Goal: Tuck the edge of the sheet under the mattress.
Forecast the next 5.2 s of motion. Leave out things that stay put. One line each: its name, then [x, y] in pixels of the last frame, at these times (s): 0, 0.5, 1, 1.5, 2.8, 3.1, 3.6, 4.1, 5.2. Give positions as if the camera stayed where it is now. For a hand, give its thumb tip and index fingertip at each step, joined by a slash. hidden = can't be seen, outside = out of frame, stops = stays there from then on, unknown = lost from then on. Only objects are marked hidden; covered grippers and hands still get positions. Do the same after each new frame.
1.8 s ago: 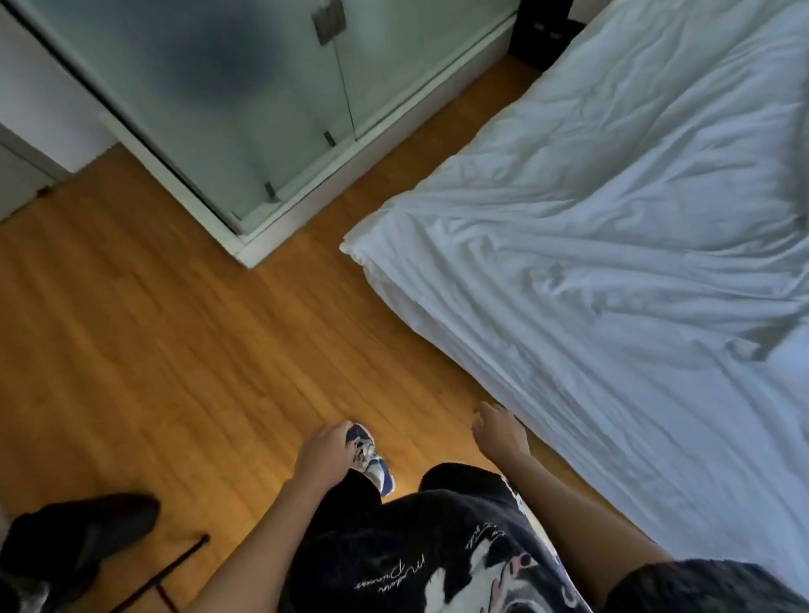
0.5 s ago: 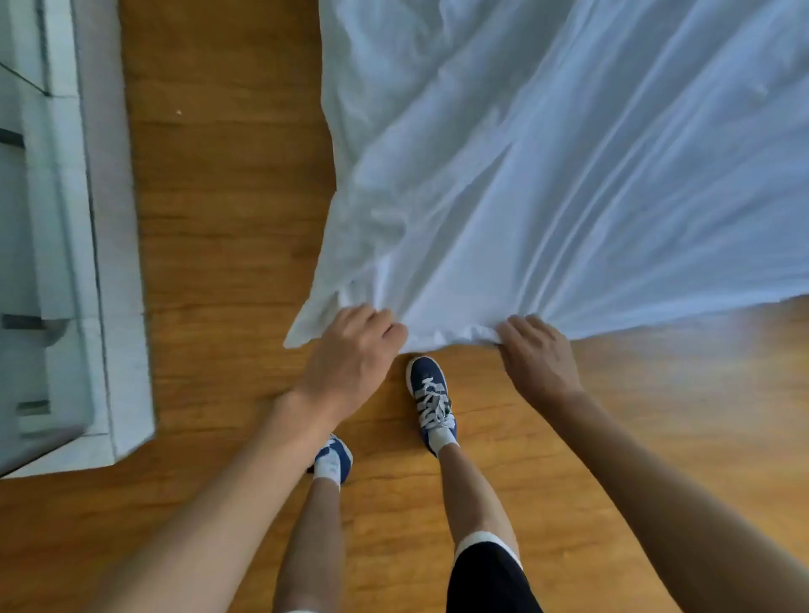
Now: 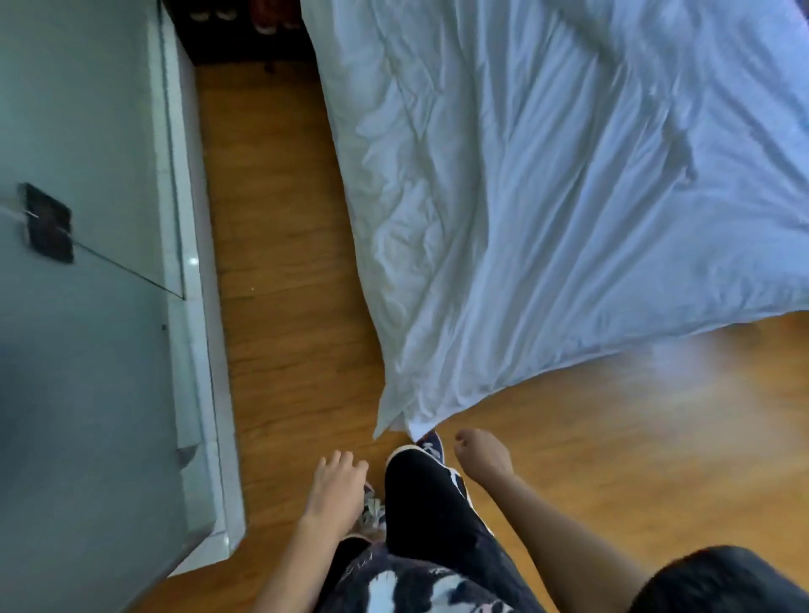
white bed sheet: [582, 177] [582, 177] [582, 177] [582, 177] outside outside outside outside outside
left hand: [350, 477]/[360, 467] [261, 268]/[268, 268] [230, 63]/[237, 74] outside outside outside outside outside outside
right hand: [464, 444]/[461, 453] [414, 307]/[408, 314] [356, 110]/[355, 122] [331, 0]/[331, 13] outside outside outside outside outside

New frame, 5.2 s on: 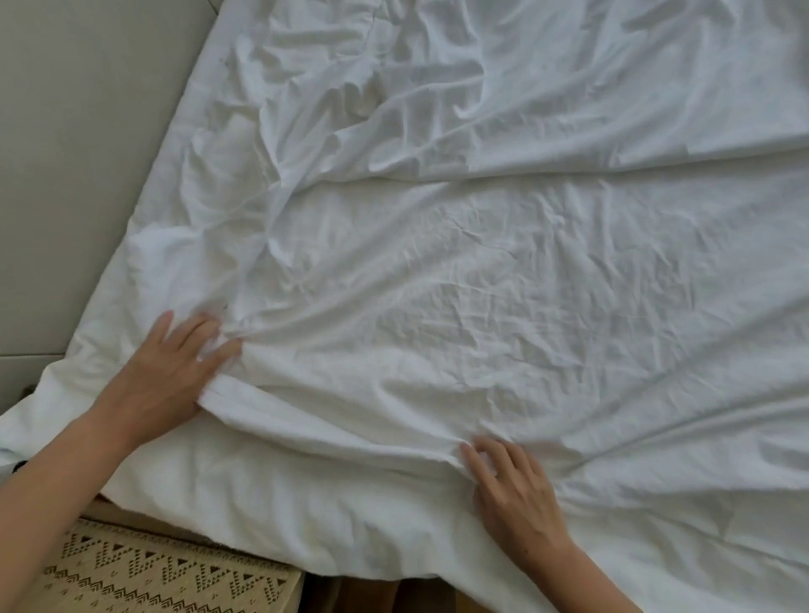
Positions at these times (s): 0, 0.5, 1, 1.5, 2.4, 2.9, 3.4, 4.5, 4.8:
white bed sheet: [493, 240] [486, 260] [501, 306] [486, 273] [406, 187] [429, 212] [441, 227] [787, 371] [787, 371]
left hand: [206, 370]/[228, 337] [168, 366]/[176, 364] [128, 478]/[148, 437] [238, 229]/[223, 190] [115, 94]/[115, 135] [213, 143]/[194, 158] [171, 191]/[130, 155] [803, 585]/[767, 520] outside
right hand: [493, 479]/[470, 445] [616, 510]/[599, 505] outside [517, 342]/[525, 312] [453, 245]/[461, 212] [432, 251]/[437, 218] [412, 282]/[419, 243] outside outside

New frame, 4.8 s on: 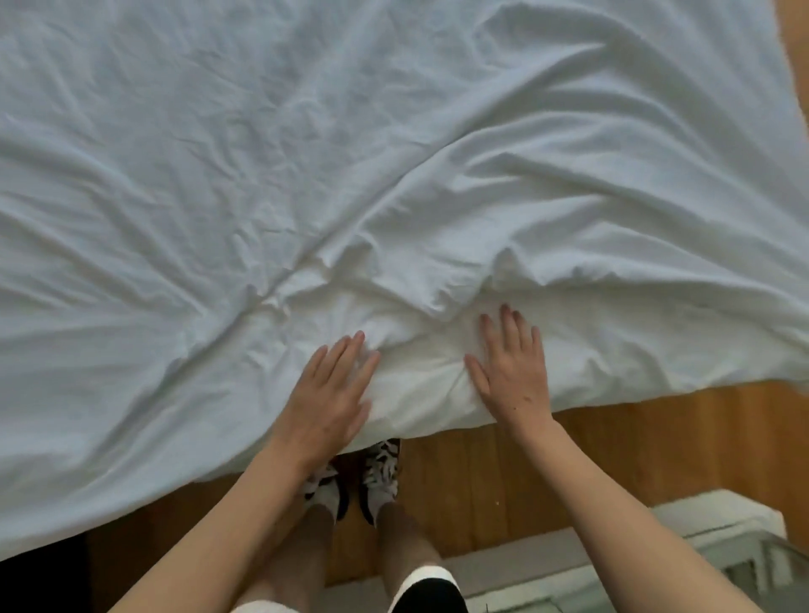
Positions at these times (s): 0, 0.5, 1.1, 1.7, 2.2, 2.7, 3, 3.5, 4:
white bed sheet: [367, 190] [390, 178] [454, 167] [495, 233] [511, 259] [519, 236] [598, 223] [731, 223] [726, 248]
left hand: [367, 394]/[372, 350] [319, 328]/[336, 301] [424, 324]/[404, 322] [394, 431]/[411, 416] [433, 504]/[447, 504] [513, 433]/[527, 419] [596, 348]/[592, 320] [803, 356]/[793, 318] outside
right hand: [472, 354]/[488, 318] [562, 264]/[567, 234] [603, 249]/[610, 229] [682, 383]/[665, 383] [711, 455]/[688, 451] [628, 407]/[608, 404] [716, 310]/[719, 284] outside outside

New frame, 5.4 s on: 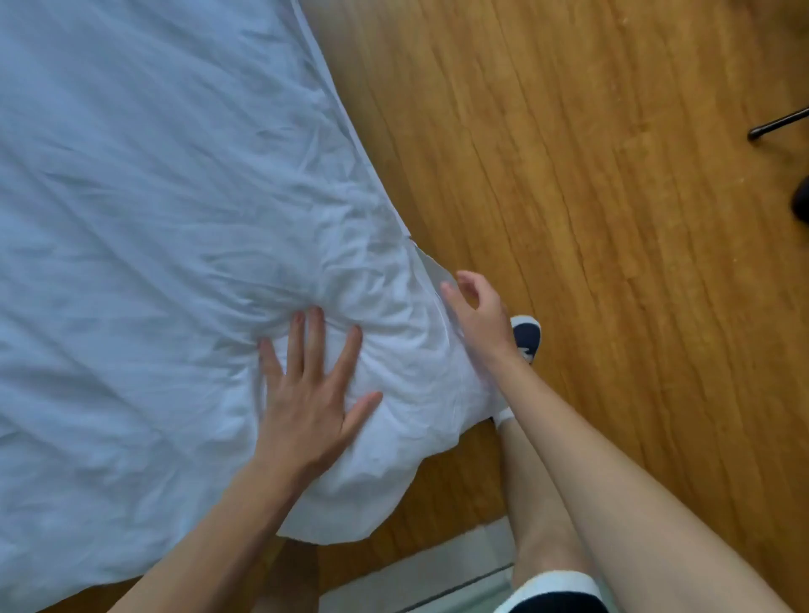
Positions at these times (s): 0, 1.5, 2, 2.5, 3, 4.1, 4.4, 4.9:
white bed sheet: [202, 284] [252, 246] [258, 244] [227, 266] outside stops
left hand: [377, 384]/[352, 322] [406, 229]/[396, 186] [400, 229]/[387, 201] [356, 200]/[343, 163] [225, 151]/[165, 103] outside outside outside
right hand: [442, 278]/[454, 269] [439, 220]/[464, 242] [455, 213]/[460, 234] [434, 263]/[441, 254] [280, 116]/[284, 75] outside outside outside

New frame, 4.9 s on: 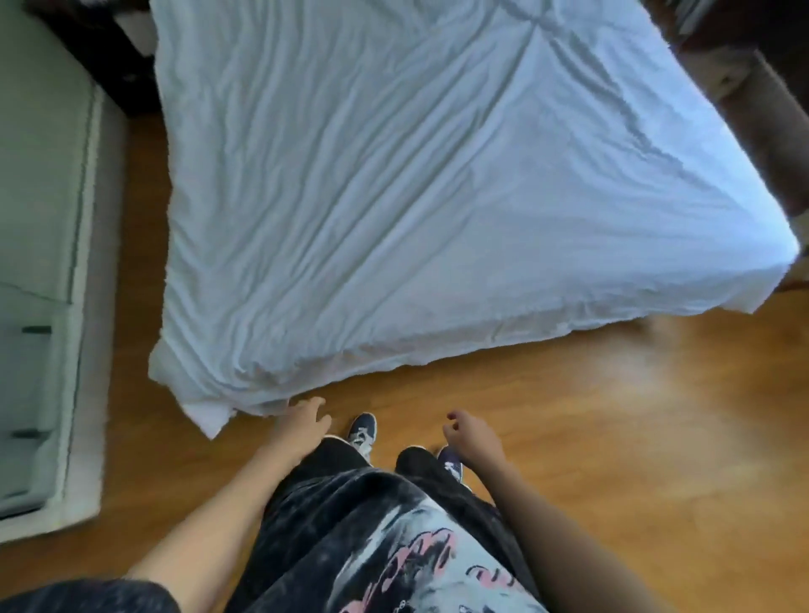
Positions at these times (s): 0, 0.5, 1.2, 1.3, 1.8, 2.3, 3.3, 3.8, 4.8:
left hand: [327, 414]/[323, 398] [213, 487]/[211, 473] outside outside outside outside/[17, 138] outside outside outside
right hand: [445, 422]/[448, 413] [329, 427]/[335, 416] [132, 400]/[148, 394] [110, 378]/[129, 375] [33, 268]/[51, 272] [74, 203]/[74, 207] outside outside outside/[173, 3]

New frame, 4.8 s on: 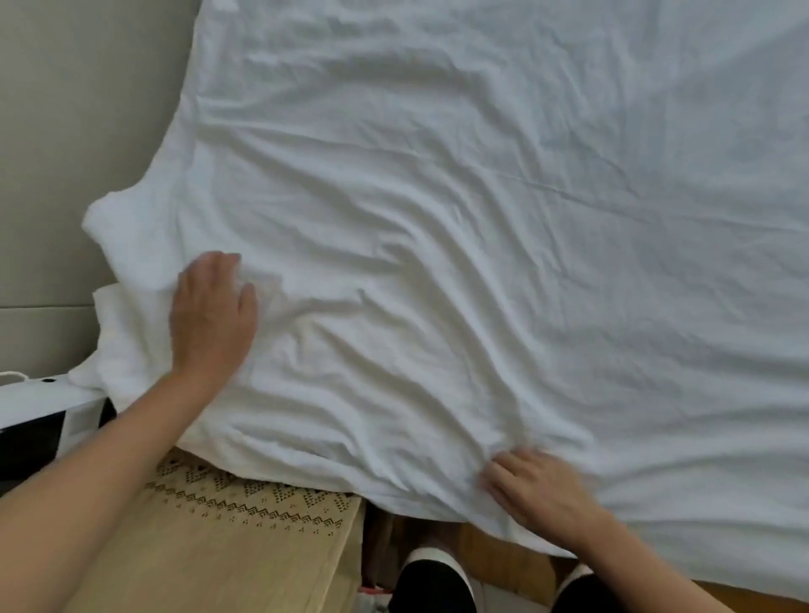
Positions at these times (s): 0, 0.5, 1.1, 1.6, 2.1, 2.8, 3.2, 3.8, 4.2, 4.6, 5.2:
white bed sheet: [493, 253] [445, 247] [471, 222] [471, 222] [471, 222] [471, 222] outside outside outside outside outside
left hand: [245, 284]/[231, 260] [79, 251]/[70, 279] [368, 210]/[352, 168] [326, 195]/[292, 189] outside outside outside outside outside outside outside
right hand: [482, 472]/[494, 481] [482, 339]/[483, 316] [673, 202]/[737, 172] [404, 233]/[392, 194] outside outside outside outside outside outside outside

